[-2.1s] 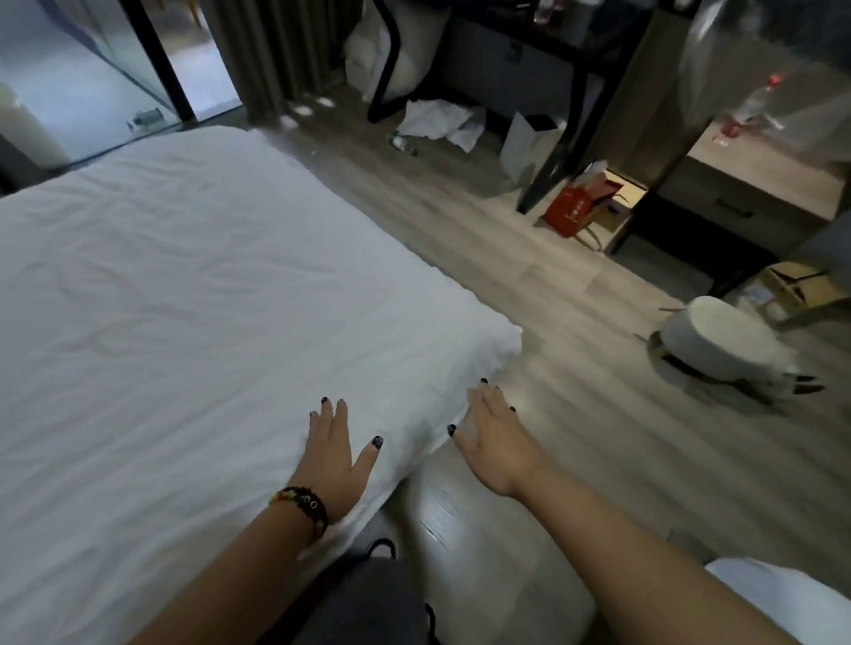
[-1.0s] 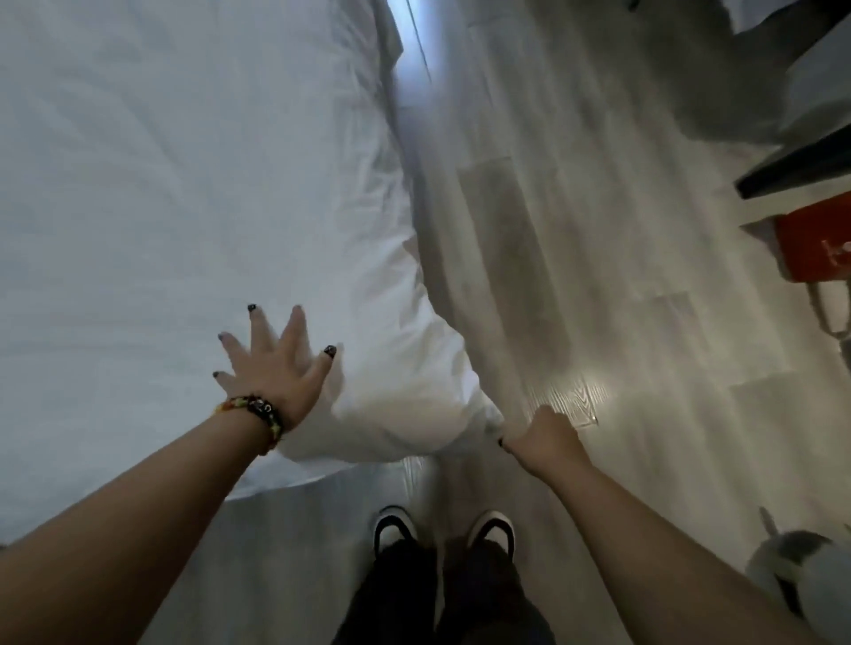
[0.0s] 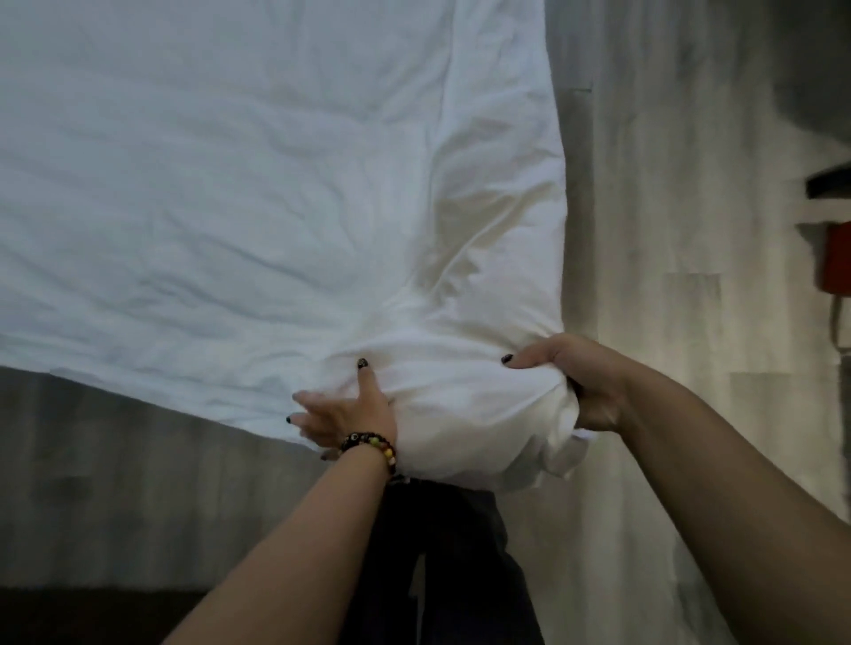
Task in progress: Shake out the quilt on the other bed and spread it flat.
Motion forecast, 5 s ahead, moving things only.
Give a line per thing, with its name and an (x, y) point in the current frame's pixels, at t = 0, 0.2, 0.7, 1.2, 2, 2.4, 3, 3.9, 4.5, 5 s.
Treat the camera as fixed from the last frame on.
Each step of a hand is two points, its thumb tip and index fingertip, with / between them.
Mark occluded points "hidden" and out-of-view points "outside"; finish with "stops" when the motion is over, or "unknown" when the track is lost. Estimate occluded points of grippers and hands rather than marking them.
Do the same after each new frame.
white quilt: (279, 186) (169, 189) outside hidden hidden hidden hidden outside outside outside
left hand: (363, 361)/(296, 395) (309, 390)/(360, 401) (328, 492)/(367, 475) outside/(461, 636) (648, 307)/(668, 283) outside outside outside outside (515, 52)/(477, 76)
right hand: (509, 371)/(490, 371) (518, 385)/(500, 383) (449, 564)/(463, 484) outside/(569, 615) (844, 303)/(703, 283) outside outside outside outside outside

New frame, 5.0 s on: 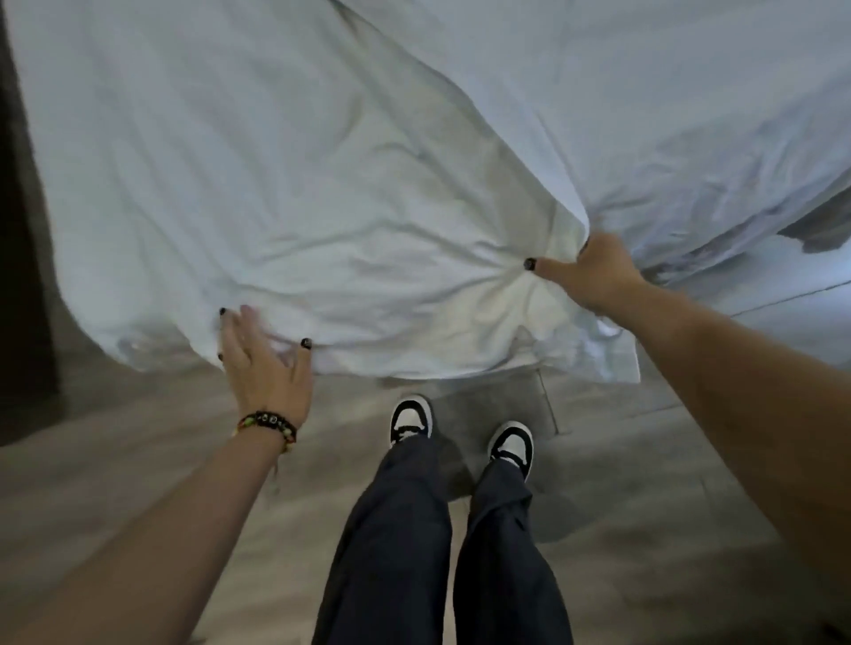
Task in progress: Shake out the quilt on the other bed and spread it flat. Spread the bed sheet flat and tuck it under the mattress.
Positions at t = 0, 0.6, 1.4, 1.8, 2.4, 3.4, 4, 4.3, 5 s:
white quilt: (465, 146) (395, 237) (459, 149) (431, 109) outside stops
left hand: (304, 341)/(243, 310) (242, 339)/(286, 338) (306, 385)/(237, 360) (317, 252)/(273, 204) (247, 346)/(173, 308) unknown
right hand: (528, 258)/(557, 263) (540, 293)/(575, 297) (578, 304)/(624, 217) (438, 246)/(439, 158) (391, 315)/(387, 236) unknown

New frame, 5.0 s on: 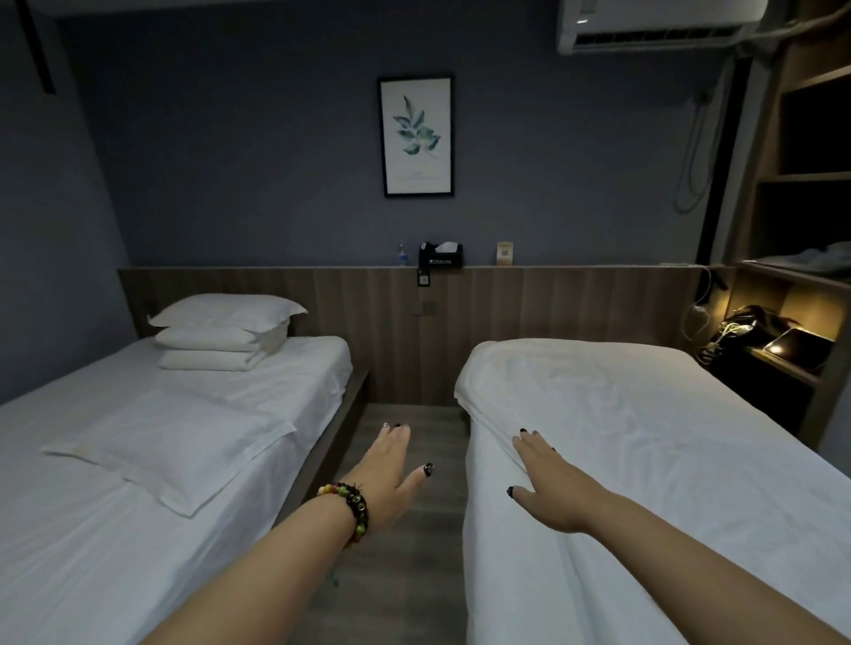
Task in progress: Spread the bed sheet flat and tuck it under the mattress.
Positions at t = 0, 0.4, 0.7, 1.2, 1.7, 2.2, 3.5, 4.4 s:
white quilt: (652, 459) (652, 459) (652, 459) (652, 459) (652, 459) (652, 459) (652, 459) (516, 359)
left hand: (427, 462)/(405, 418) (388, 392)/(375, 368) (366, 345)/(358, 327) (405, 324)/(403, 314) (433, 320)/(428, 318) (434, 315)/(431, 314) (476, 347)/(478, 347) (473, 355)/(476, 357)
right hand: (508, 479)/(515, 426) (441, 395)/(444, 364) (416, 357)/(424, 338) (428, 336)/(438, 322) (453, 333)/(462, 327) (455, 328)/(464, 324) (478, 350)/(490, 350) (470, 362)/(484, 356)

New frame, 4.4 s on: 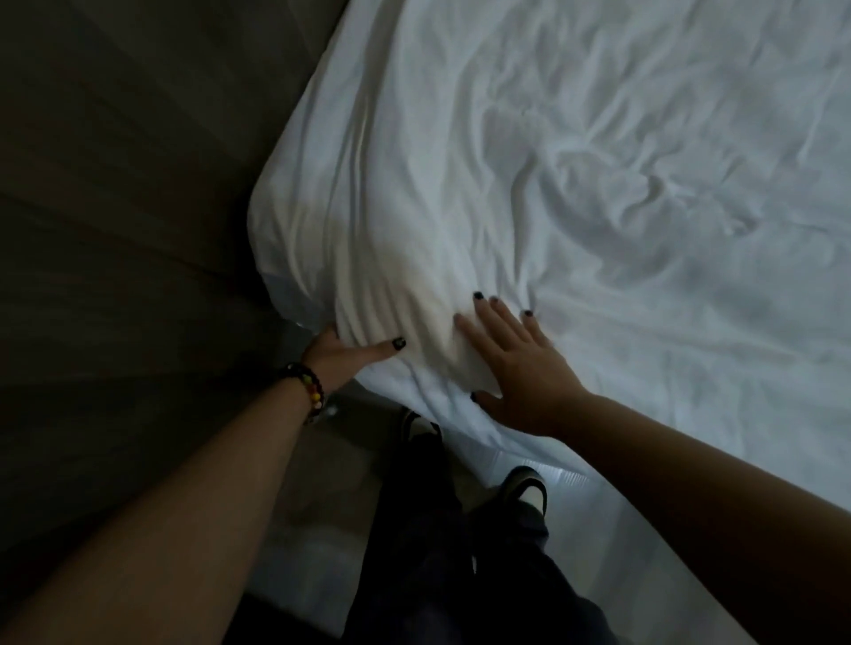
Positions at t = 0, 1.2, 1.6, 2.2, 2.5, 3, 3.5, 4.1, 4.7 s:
white quilt: (612, 199) outside hidden hidden hidden outside outside outside outside
left hand: (403, 342)/(374, 315) (318, 530)/(319, 468) (209, 513)/(272, 406) unknown
right hand: (471, 390)/(459, 310) (693, 564)/(680, 559) outside outside outside (570, 99)/(604, 71) (612, 183)/(628, 140) (655, 239)/(661, 175) (726, 200)/(729, 177)

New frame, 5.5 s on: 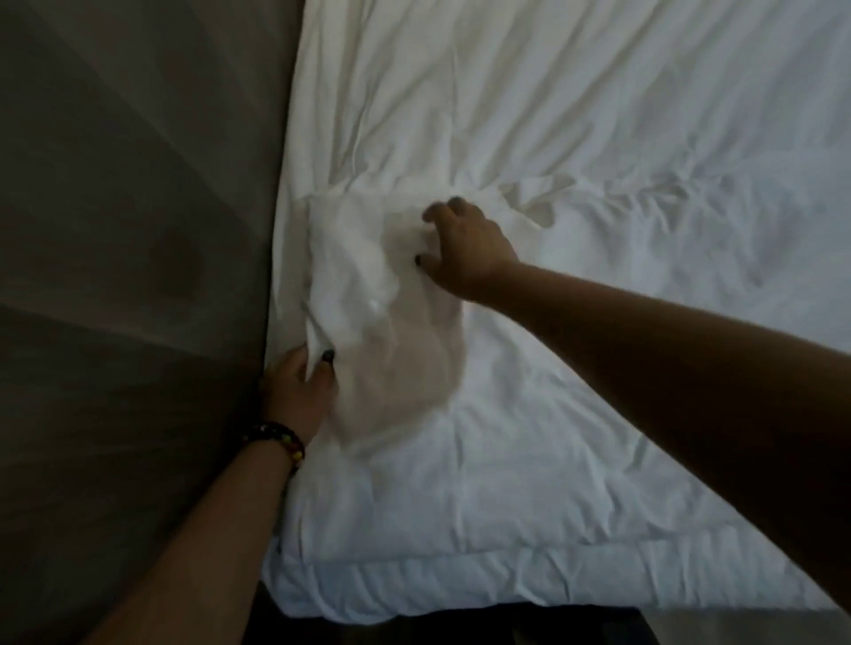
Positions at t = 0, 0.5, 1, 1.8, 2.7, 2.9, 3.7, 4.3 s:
white quilt: (585, 253) (507, 282) (471, 282) (470, 248) (638, 261) (662, 248) (711, 250) (818, 259)
left hand: (335, 350)/(336, 358) (300, 292)/(303, 291) (316, 341)/(310, 361) (390, 436)/(341, 397) (613, 198)/(590, 191) (608, 222)/(569, 190) (585, 364)/(532, 319) (669, 456)/(601, 398)
right hand: (416, 254)/(429, 211) (379, 200)/(405, 171) (367, 161)/(385, 154) (368, 303)/(350, 257) (664, 240)/(671, 160) (699, 228)/(711, 202) (787, 275)/(796, 231) outside

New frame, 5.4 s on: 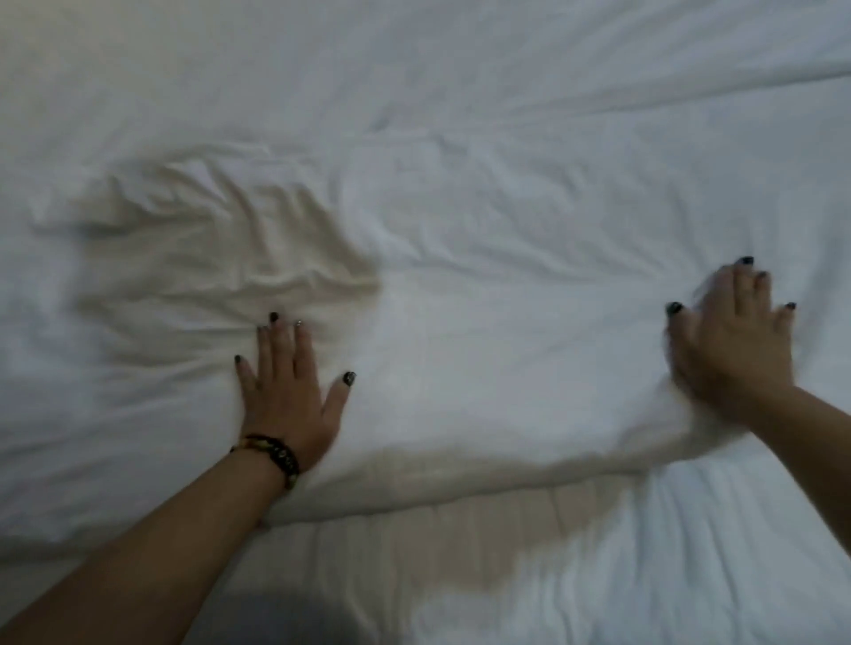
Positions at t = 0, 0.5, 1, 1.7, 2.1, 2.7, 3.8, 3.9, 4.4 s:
white quilt: (439, 239) (485, 184) (589, 146) (736, 132) (780, 142) (756, 146) stops
left hand: (344, 371)/(295, 324) (416, 242)/(389, 199) (517, 175)/(504, 118) (666, 272)/(609, 224) (651, 318)/(577, 277) (689, 362)/(630, 314) outside outside unknown
right hand: (671, 309)/(720, 281) (556, 271)/(559, 220) (693, 146)/(702, 82) (694, 281)/(661, 243) outside outside outside outside unknown

